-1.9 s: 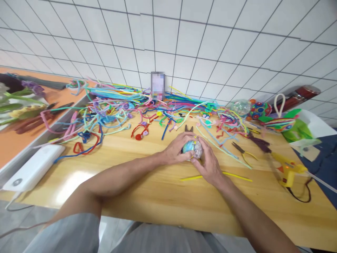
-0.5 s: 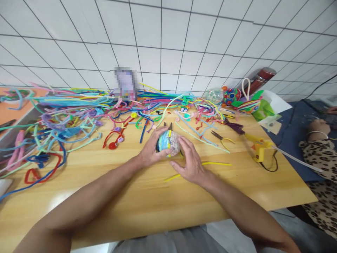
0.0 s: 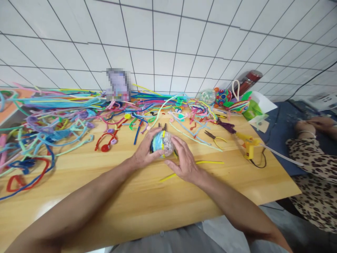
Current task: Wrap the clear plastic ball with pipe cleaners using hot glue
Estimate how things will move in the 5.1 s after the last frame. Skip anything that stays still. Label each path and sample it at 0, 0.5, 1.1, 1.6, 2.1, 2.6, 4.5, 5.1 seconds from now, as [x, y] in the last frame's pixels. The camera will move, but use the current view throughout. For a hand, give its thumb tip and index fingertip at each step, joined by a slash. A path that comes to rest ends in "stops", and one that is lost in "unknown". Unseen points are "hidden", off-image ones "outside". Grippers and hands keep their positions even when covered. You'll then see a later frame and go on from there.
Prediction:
left hand: [163, 152]/[162, 129] [162, 151]/[163, 130] [163, 150]/[163, 130] [164, 150]/[164, 130] [163, 148]/[164, 131] [163, 148]/[165, 130] [37, 128]/[13, 139] [60, 144]/[38, 146]

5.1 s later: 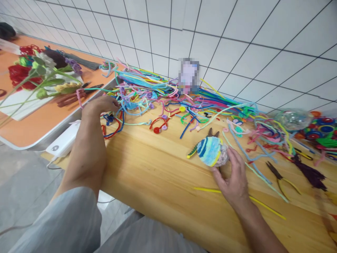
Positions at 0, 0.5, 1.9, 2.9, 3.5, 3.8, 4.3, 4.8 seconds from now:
short yellow pipe cleaner: hidden hidden [227, 175] [224, 180] [226, 180] [229, 183] [234, 190] [231, 190]
left hand: [129, 113]/[117, 109] [116, 77]/[111, 87] [240, 189]/[223, 184] [232, 191]/[218, 189] [235, 195]/[224, 188] [234, 199]/[222, 191] [233, 203]/[220, 194] [233, 207]/[224, 198]
right hand: [212, 166]/[229, 148] [212, 165]/[229, 148] [238, 179]/[229, 170] [229, 173]/[225, 170] [231, 169]/[225, 160] [237, 174]/[230, 162] [246, 185]/[243, 172] [240, 186]/[237, 175]

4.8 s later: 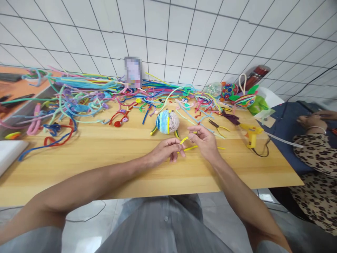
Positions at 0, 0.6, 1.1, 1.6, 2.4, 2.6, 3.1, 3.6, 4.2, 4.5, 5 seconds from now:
short yellow pipe cleaner: [184, 140] [188, 138] [187, 140] [189, 139] [189, 135] [187, 134] [188, 134] [189, 136] [185, 140] [185, 141] [181, 146]
left hand: [186, 148]/[182, 149] [189, 146]/[188, 148] [186, 147]/[184, 155] [185, 146]/[183, 149] [186, 147]/[181, 149] [184, 145]/[183, 149] [185, 146]/[182, 151] [185, 149]/[181, 154] [185, 146]/[184, 152] [183, 146]/[181, 154] [183, 142]/[182, 146]
right hand: [188, 134]/[186, 130] [190, 131]/[190, 129] [191, 130]/[193, 129] [195, 128]/[197, 127] [185, 139]/[184, 140] [184, 137]/[185, 142] [184, 136]/[185, 139] [187, 134]/[188, 137] [185, 136]/[183, 140] [189, 131]/[187, 136] [186, 136]/[184, 140]

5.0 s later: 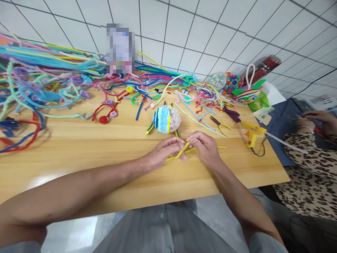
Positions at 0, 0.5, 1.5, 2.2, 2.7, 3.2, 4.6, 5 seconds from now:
ball wrapped in pipe cleaners: [167, 119] [167, 119] [167, 119] [167, 119] [169, 118] [169, 99] [165, 95] [165, 95]
short yellow pipe cleaner: [183, 150] [181, 149] [188, 153] [175, 138] [157, 121] hidden [173, 120] [173, 120]
yellow-handled needle-nose pliers: [219, 124] [219, 124] [235, 122] [188, 137] [190, 114] hidden [184, 122] [184, 122]
black-and-yellow handled cutters: [150, 129] [150, 129] [150, 129] [150, 129] [175, 132] [174, 111] [152, 106] [152, 106]
left hand: [187, 147]/[184, 149] [191, 150]/[182, 153] [190, 154]/[184, 157] [184, 138]/[181, 145] [167, 118]/[168, 120] [164, 97]/[165, 100] [179, 120]/[179, 125] [178, 119]/[179, 124]
right hand: [189, 138]/[186, 142] [191, 139]/[189, 138] [239, 123]/[222, 128] [190, 141]/[182, 145] [191, 117]/[180, 118] unknown

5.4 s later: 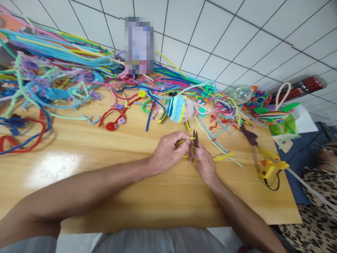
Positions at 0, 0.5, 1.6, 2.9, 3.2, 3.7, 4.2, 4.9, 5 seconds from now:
short yellow pipe cleaner: [185, 141] [183, 144] [183, 146] [188, 150] [187, 152] [186, 151] [192, 151] [190, 148] [190, 149]
yellow-handled needle-nose pliers: [195, 143] [193, 144] [194, 146] [192, 155] stops
left hand: [190, 142]/[191, 145] [188, 144]/[191, 149] [187, 145]/[190, 151] [189, 150]/[191, 155] [189, 151]/[190, 156] [188, 151]/[190, 155] [189, 152]/[191, 158] [188, 149]/[190, 153] [188, 150]/[190, 155]
right hand: [197, 148]/[186, 146] [195, 149]/[186, 148] [193, 150]/[193, 158] [196, 149]/[195, 150] [196, 150]/[194, 153] [195, 152]/[193, 155] [197, 150]/[197, 155] [197, 150]/[195, 150] [196, 150]/[194, 152]

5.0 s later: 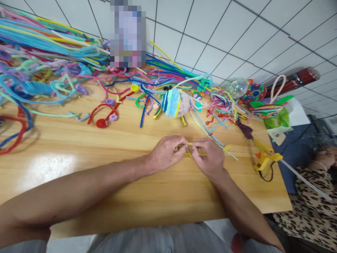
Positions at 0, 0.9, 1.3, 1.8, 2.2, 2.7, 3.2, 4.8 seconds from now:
short yellow pipe cleaner: [186, 144] [181, 144] [181, 144] [181, 143] [183, 144] [178, 141] [173, 139] [173, 139]
left hand: [184, 146]/[187, 150] [184, 145]/[186, 149] [185, 144]/[188, 146] [186, 144]/[189, 146] [184, 144]/[186, 146] [184, 145]/[187, 136] [199, 163]/[213, 146] [142, 8]/[132, 29]
right hand: [193, 146]/[191, 147] [202, 141]/[201, 146] [220, 131]/[219, 136] [267, 132]/[248, 153] [238, 127]/[223, 140] [244, 135]/[213, 145] [274, 152]/[228, 167] unknown

